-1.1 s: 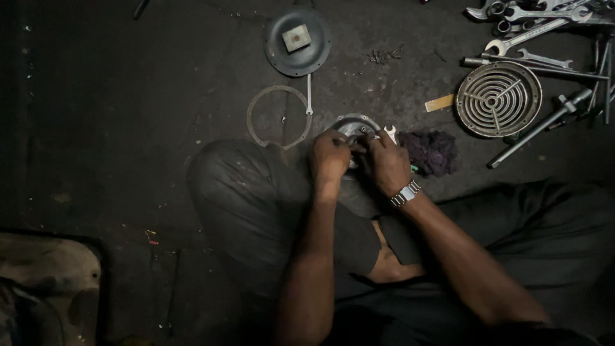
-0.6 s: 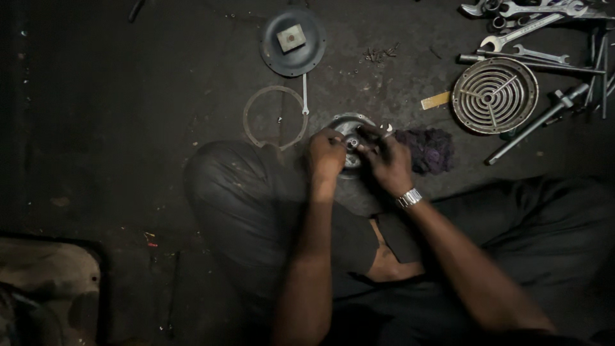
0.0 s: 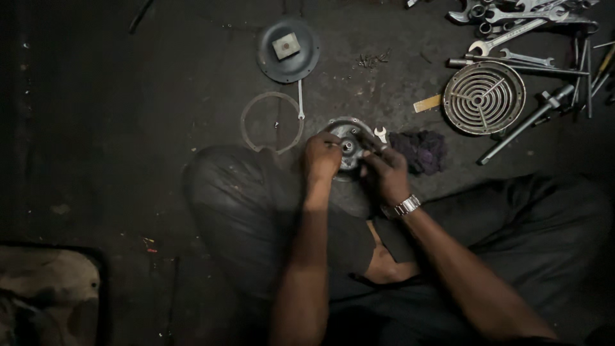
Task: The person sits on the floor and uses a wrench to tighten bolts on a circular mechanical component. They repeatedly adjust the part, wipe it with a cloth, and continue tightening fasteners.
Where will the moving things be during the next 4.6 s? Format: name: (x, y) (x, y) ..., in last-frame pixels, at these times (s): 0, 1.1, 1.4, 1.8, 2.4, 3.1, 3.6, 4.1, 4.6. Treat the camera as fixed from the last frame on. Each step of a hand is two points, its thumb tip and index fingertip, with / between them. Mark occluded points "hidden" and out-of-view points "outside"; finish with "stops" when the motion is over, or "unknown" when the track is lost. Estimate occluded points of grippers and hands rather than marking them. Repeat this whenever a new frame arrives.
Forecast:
left hand: (335, 147)/(337, 141) (328, 152)/(327, 129) (327, 157)/(323, 138) (335, 152)/(325, 123) (350, 152)/(336, 124) (344, 148)/(337, 122) (349, 152)/(338, 132) (353, 152)/(339, 133) (344, 146)/(346, 127)
right hand: (368, 155)/(366, 160) (393, 162)/(381, 145) (380, 155)/(390, 139) (372, 172)/(370, 151) (366, 176)/(364, 149) (365, 179)/(358, 150) stops

